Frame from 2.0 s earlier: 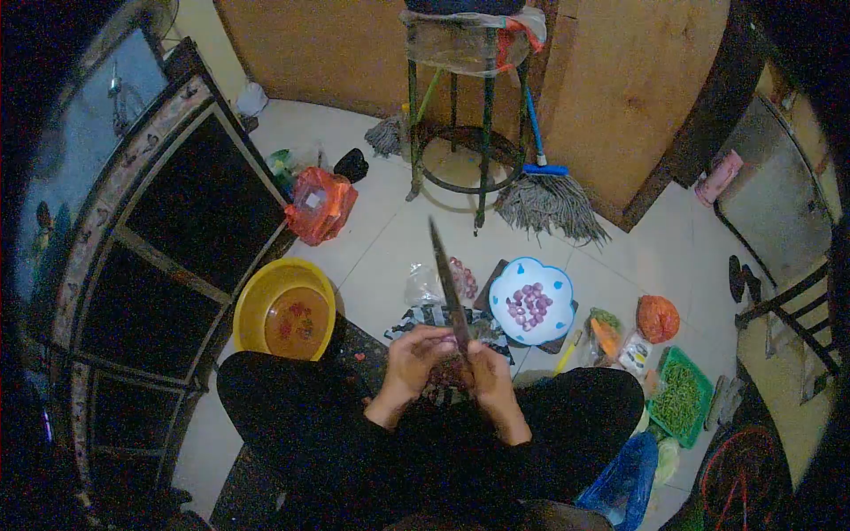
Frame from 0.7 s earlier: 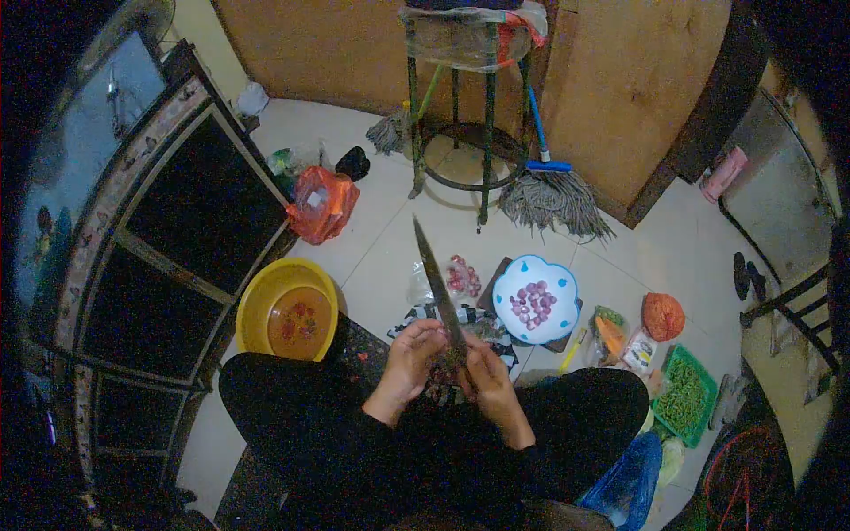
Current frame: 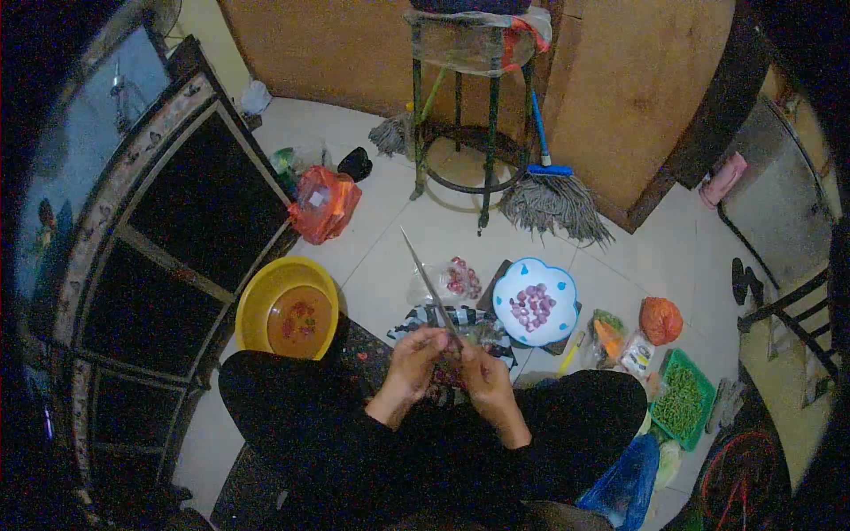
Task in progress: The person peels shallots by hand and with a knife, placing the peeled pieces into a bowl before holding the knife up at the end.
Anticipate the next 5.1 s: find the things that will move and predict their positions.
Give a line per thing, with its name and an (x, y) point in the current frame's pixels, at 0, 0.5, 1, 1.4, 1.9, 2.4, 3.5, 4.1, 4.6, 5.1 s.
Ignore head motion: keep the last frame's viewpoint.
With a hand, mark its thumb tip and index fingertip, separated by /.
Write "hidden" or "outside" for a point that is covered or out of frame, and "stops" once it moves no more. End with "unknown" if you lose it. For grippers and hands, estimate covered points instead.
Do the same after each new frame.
large kitchen knife: (438, 304) (446, 303) (443, 301) (439, 308) (454, 297) (452, 301) (449, 305) (482, 297) (535, 290) (472, 308)
small purple shallot: (441, 341) (443, 340) (446, 340) (443, 340) (449, 340) (447, 338) (448, 343) (457, 334) hidden hidden
left hand: (442, 337)/(448, 334) (445, 339)/(448, 331) (448, 342)/(448, 336) (445, 342)/(447, 333) (446, 340)/(449, 330) (443, 339)/(445, 329) (449, 345)/(449, 333) (450, 329)/(457, 324) (507, 326)/(504, 316) (450, 289)/(448, 283)
right hand: (467, 351)/(454, 348) (472, 349)/(459, 342) (472, 349)/(470, 368) (468, 352)/(457, 340) (477, 349)/(465, 345) (475, 349)/(457, 343) (476, 350)/(464, 361) (493, 337)/(487, 347) (538, 328)/(521, 341) (488, 332)/(490, 342)

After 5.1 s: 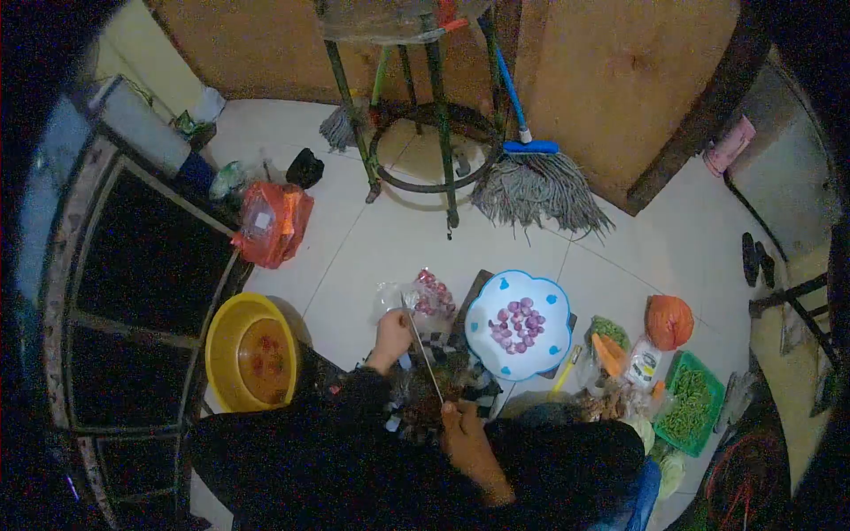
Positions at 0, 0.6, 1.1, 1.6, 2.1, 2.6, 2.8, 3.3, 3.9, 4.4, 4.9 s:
large kitchen knife: (429, 369) (432, 362) (444, 367) (446, 369) (399, 408) (381, 410) (376, 417) (387, 407) (402, 405) (356, 415) (357, 422)
large purple shallot: hidden hidden (405, 314) (423, 425) (411, 450) (385, 441) (383, 443) (384, 450) (374, 440) stops
left hand: (413, 321)/(411, 314) (424, 300)/(423, 304) (398, 306)/(407, 306) (412, 424)/(426, 414) (393, 449)/(410, 436) (379, 451)/(379, 428) (380, 454)/(379, 430) (378, 457)/(382, 438) (361, 445)/(370, 423) (373, 459)/(368, 427) (378, 459)/(370, 434)
right hand: (447, 406)/(456, 404) (446, 397)/(450, 398) (455, 395)/(447, 405) (425, 428)/(434, 416) (402, 468)/(414, 439) (419, 472)/(404, 447) (416, 475)/(405, 470) (420, 462)/(406, 469) (432, 454)/(422, 468) (400, 478)/(395, 438) (395, 479)/(386, 443)

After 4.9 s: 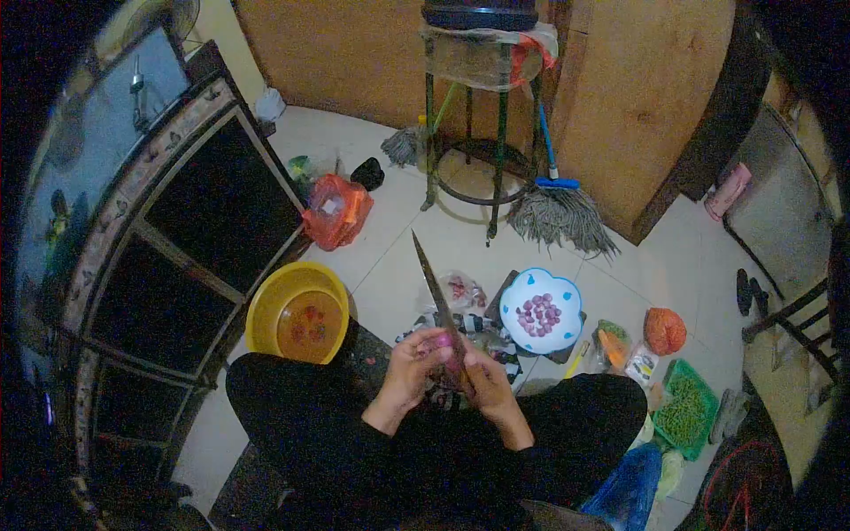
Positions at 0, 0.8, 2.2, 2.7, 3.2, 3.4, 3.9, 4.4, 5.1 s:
right hand: (468, 355)/(457, 340) (477, 349)/(456, 351) (478, 353)/(466, 356) (469, 357)/(454, 360) (477, 354)/(463, 363) (473, 358)/(459, 357) (475, 354)/(467, 351) (470, 358)/(461, 352) (461, 357)/(458, 340)

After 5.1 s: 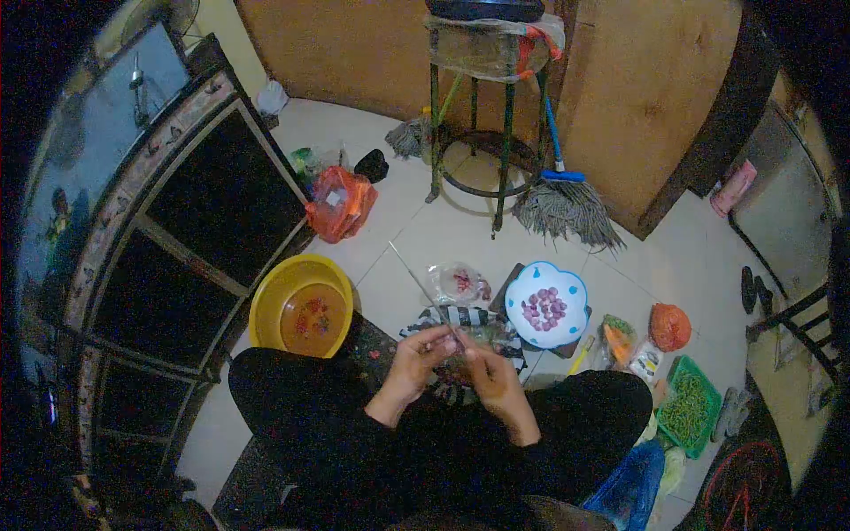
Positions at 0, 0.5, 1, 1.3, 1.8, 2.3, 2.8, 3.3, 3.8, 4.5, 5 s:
large kitchen knife: (438, 309) (469, 295) (451, 304) (462, 299) (443, 305) (458, 300) (437, 310) (467, 296) (450, 296) (476, 302) (496, 293)
large purple shallot: (450, 340) (451, 333) (449, 338) (449, 336) (443, 339) (452, 337) (448, 341) (448, 331) (448, 333) (460, 318) hidden
left hand: (452, 347)/(455, 332) (443, 336)/(451, 321) (446, 342)/(448, 328) (444, 339)/(450, 324) (443, 342)/(445, 328) (448, 338)/(454, 328) (448, 343)/(452, 333) (445, 335)/(452, 318) (445, 341)/(445, 322) (464, 319)/(464, 310) (490, 310)/(492, 298)
right hand: (468, 353)/(464, 335) (490, 343)/(474, 332) (474, 349)/(460, 357) (482, 346)/(473, 362) (468, 351)/(459, 338) (478, 351)/(466, 347) (467, 352)/(461, 334) (487, 343)/(479, 340) (472, 345)/(460, 341) (496, 341)/(493, 342) (514, 333)/(503, 332)

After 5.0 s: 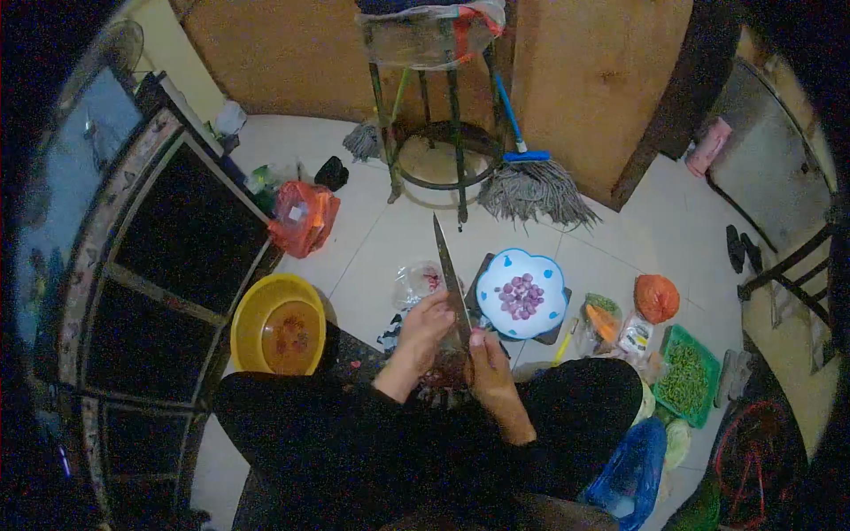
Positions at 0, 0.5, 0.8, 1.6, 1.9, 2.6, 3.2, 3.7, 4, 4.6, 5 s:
large kitchen knife: (454, 295) (439, 300) (425, 306) (425, 298) (435, 298) (413, 302) (547, 305) (572, 284) (575, 282) (582, 282) (588, 280)
left hand: (451, 312)/(453, 299) (429, 344)/(432, 326) (427, 350)/(428, 334) (428, 348)/(432, 333) (421, 346)/(424, 329) (423, 345)/(424, 329) (463, 298)/(458, 289) (446, 283)/(443, 280) (455, 280)/(448, 280) (440, 278)/(437, 279) (419, 279)/(422, 284)
right hand: (477, 336)/(467, 334) (466, 345)/(448, 335) (455, 355)/(441, 345) (455, 346)/(451, 374) (457, 344)/(446, 363) (443, 354)/(441, 337) (530, 319)/(506, 314) (541, 305)/(527, 288) (536, 303)/(524, 287) (534, 294)/(525, 290) (536, 301)/(519, 307)

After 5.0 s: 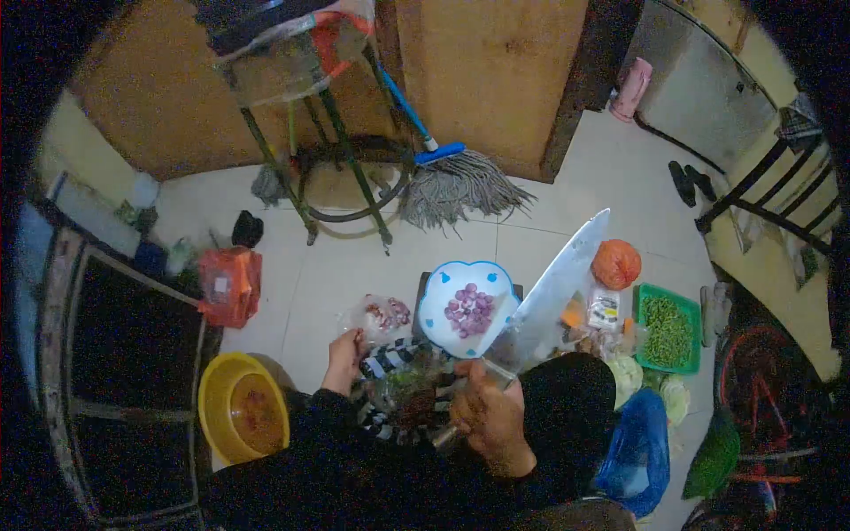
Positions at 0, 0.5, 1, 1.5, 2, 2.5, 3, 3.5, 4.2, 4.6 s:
large kitchen knife: (534, 319) (557, 348) (581, 387) (589, 405) (538, 401) (301, 450) (288, 487) (302, 444) (363, 391) (336, 401)
small purple shallot: hidden (360, 372) (367, 419) (356, 449) (353, 474) (344, 474) (335, 461) (345, 466) (356, 443) (352, 430)
left hand: (357, 329)/(361, 333) (349, 369)/(358, 362) (344, 420)/(361, 406) (330, 453)/(360, 443) (336, 485)/(342, 463) (337, 481)/(334, 462) (347, 474)/(337, 451) (353, 469)/(348, 460) (346, 445)/(346, 422) (349, 440)/(344, 415)
right hand: (475, 364)/(458, 371) (464, 435)/(448, 430) (468, 492)/(451, 488) (466, 515)/(449, 510) (446, 512)/(423, 502) (389, 501)/(364, 455) (367, 512)/(350, 463) (369, 486)/(355, 457) (406, 424)/(399, 451) (387, 443)/(376, 427)

